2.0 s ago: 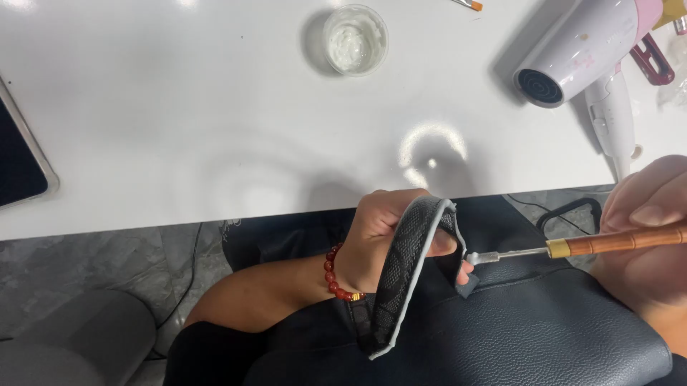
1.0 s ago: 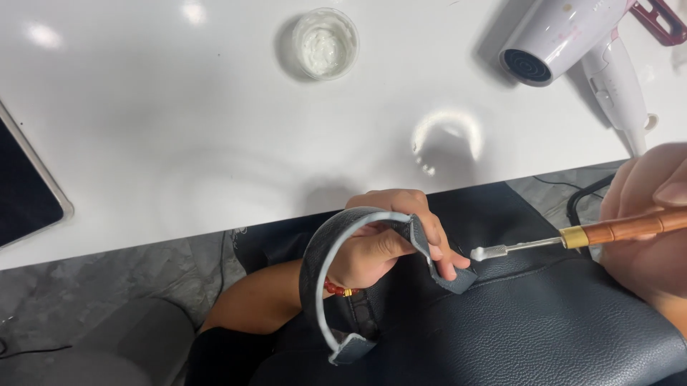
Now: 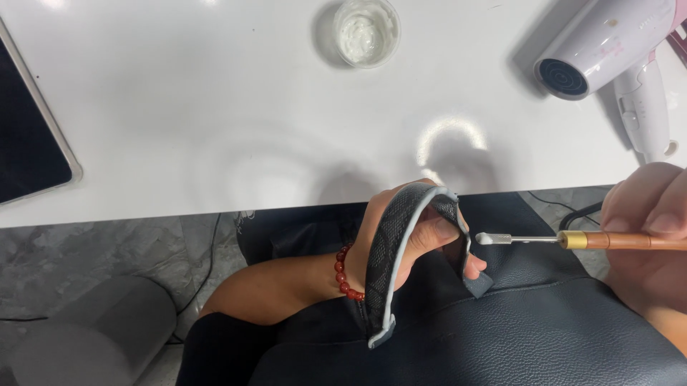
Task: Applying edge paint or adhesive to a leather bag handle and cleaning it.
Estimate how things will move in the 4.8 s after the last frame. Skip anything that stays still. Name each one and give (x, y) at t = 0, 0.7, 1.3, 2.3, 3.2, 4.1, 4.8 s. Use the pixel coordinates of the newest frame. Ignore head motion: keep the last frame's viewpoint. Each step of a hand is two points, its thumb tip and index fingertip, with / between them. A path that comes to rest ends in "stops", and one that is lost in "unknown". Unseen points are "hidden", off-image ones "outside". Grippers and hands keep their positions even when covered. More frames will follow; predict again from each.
dark leather bag handle: (399, 220) (388, 216) (390, 219) (409, 227) (415, 225) (414, 230) (411, 233)
wooden-handled edge paint applicator: (590, 240) (575, 240) (577, 247) (589, 227) (592, 217) (586, 225) (581, 221)
left hand: (448, 222)/(453, 234) (450, 229)/(463, 238) (450, 232)/(464, 240) (455, 235)/(463, 237) (454, 231)/(463, 230) (451, 239)/(464, 233) (447, 242)/(460, 236)
right hand: outside/(659, 231) (665, 230)/(664, 239) (682, 241)/(667, 247) outside/(669, 221) outside/(675, 217) outside/(675, 221) outside/(677, 209)

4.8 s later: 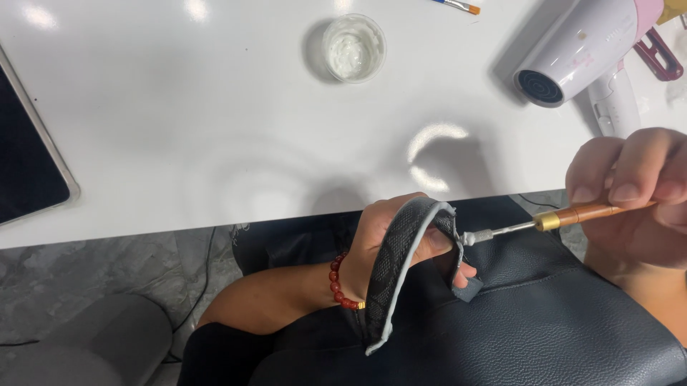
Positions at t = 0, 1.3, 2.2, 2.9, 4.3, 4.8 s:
dark leather bag handle: (403, 234) (386, 233) (350, 224) (354, 221) (353, 214) (354, 207)
wooden-handled edge paint applicator: (569, 217) (552, 202) (571, 221) (545, 229) (551, 230) (538, 222)
left hand: (438, 242)/(450, 235) (434, 242)/(444, 242) (397, 231)/(433, 207) (408, 227)/(433, 210) (407, 224)/(427, 213) (415, 218)/(439, 215)
right hand: (681, 205)/(661, 201) (641, 195)/(635, 205) (671, 209)/(623, 202) (630, 215)/(597, 211) (630, 228)/(602, 212) (631, 224)/(621, 204)

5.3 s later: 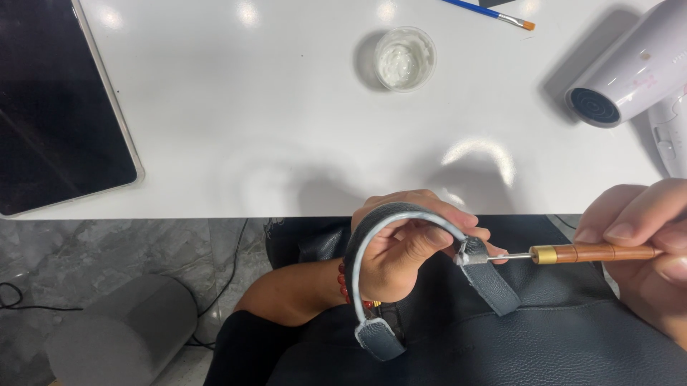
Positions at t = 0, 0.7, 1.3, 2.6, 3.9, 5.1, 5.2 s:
dark leather bag handle: (381, 217) (381, 219) (388, 219) (399, 228) (394, 211) stops
wooden-handled edge paint applicator: (567, 253) (573, 249) (567, 269) (588, 244) (567, 258) (563, 270) (568, 269)
left hand: (439, 232)/(463, 229) (437, 236)/(460, 232) (445, 230)/(466, 217) (446, 232)/(461, 216) (448, 219)/(465, 206) stops
right hand: (675, 262)/(663, 241) (677, 252)/(661, 229) (666, 276)/(660, 253) outside/(656, 237) (677, 256)/(656, 247) (674, 273)/(656, 257) (684, 272)/(662, 250)

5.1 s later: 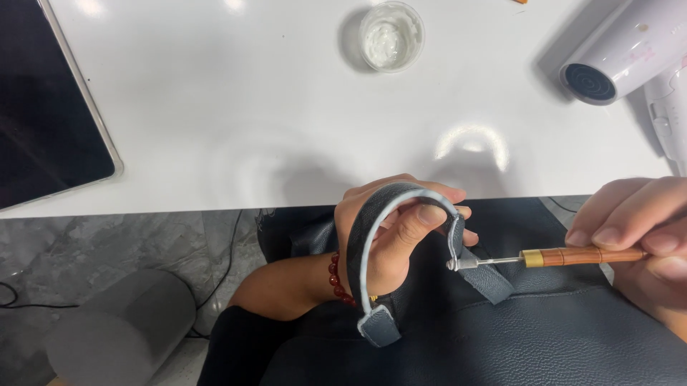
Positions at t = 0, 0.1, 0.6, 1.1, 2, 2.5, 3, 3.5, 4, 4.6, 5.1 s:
dark leather bag handle: (381, 200) (381, 201) (382, 195) (385, 198) (395, 204) (399, 206) (409, 217) (387, 211) (381, 215) (387, 216) (388, 215)
wooden-handled edge paint applicator: (555, 257) (560, 255) (565, 257) (572, 257) (597, 247) (598, 253) (606, 251) (605, 229) (580, 231) (580, 231) (578, 239)
left hand: (434, 211)/(453, 200) (434, 209)/(454, 201) (435, 204)/(453, 193) (434, 198)/(448, 187) (441, 194)/(451, 186) (440, 194)/(452, 189) (443, 215)/(455, 202) (433, 210)/(445, 202) (427, 215)/(446, 199) (432, 214)/(448, 199) (433, 215)/(450, 200)
right hand: (666, 256)/(647, 241) (676, 255)/(654, 234) (669, 241)/(647, 235) (644, 244)/(634, 246) (683, 240)/(668, 233) (659, 259)/(665, 254) outside/(680, 241) outside outside outside/(681, 226) outside/(681, 229)

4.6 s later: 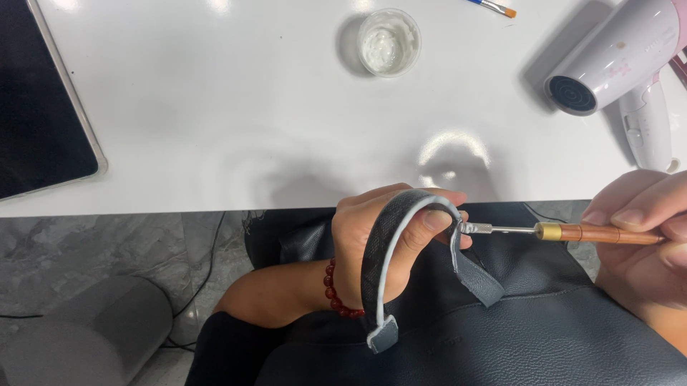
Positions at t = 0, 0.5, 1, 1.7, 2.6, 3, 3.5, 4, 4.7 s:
dark leather bag handle: (395, 212) (396, 211) (446, 248) (449, 253) (442, 243) (437, 240) (445, 239) (449, 236) (461, 234)
wooden-handled edge paint applicator: (569, 233) (567, 240) (626, 237) (607, 249) (606, 234) (591, 242) (584, 261) (603, 265) (612, 271)
left hand: (443, 211)/(455, 197) (444, 211)/(457, 198) (451, 210)/(461, 197) (441, 217)/(451, 198) (432, 209)/(440, 199) (426, 206)/(437, 193) (432, 206)/(438, 200) (433, 206)/(438, 194) (440, 205)/(442, 197)
right hand: (682, 246)/(662, 228) (682, 252)/(661, 231) (678, 251)/(673, 226) (656, 265)/(659, 258) (674, 252)/(663, 219) (647, 262)/(649, 226) (626, 280)/(639, 267) (645, 269)/(656, 237) (635, 272)/(659, 242)

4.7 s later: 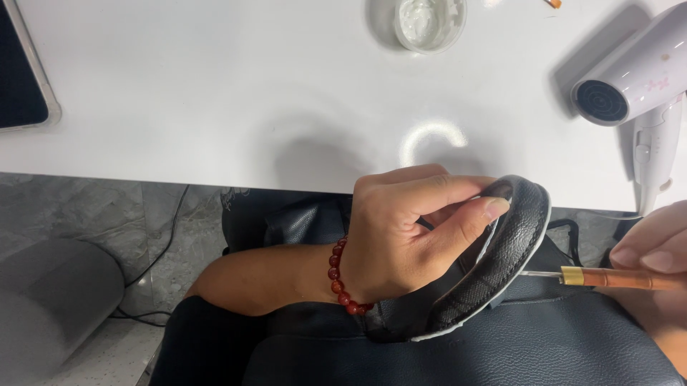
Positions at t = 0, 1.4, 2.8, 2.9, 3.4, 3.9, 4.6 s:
dark leather bag handle: (517, 236) (466, 226) (415, 186) (410, 182) (412, 164) (424, 141) (409, 141)
wooden-handled edge paint applicator: (594, 277) (574, 243) (569, 225) (568, 227) (566, 216) (549, 153) (521, 54)
left hand: (500, 203)/(495, 195) (484, 192)/(489, 179) (475, 207)/(491, 197) (471, 205)/(491, 199) (464, 200)/(485, 204) (454, 182)/(483, 205) (446, 181)/(471, 193)
right hand: (614, 280)/(641, 254) (680, 249)/(657, 210) outside/(648, 208) outside/(640, 221) outside/(646, 207) unknown

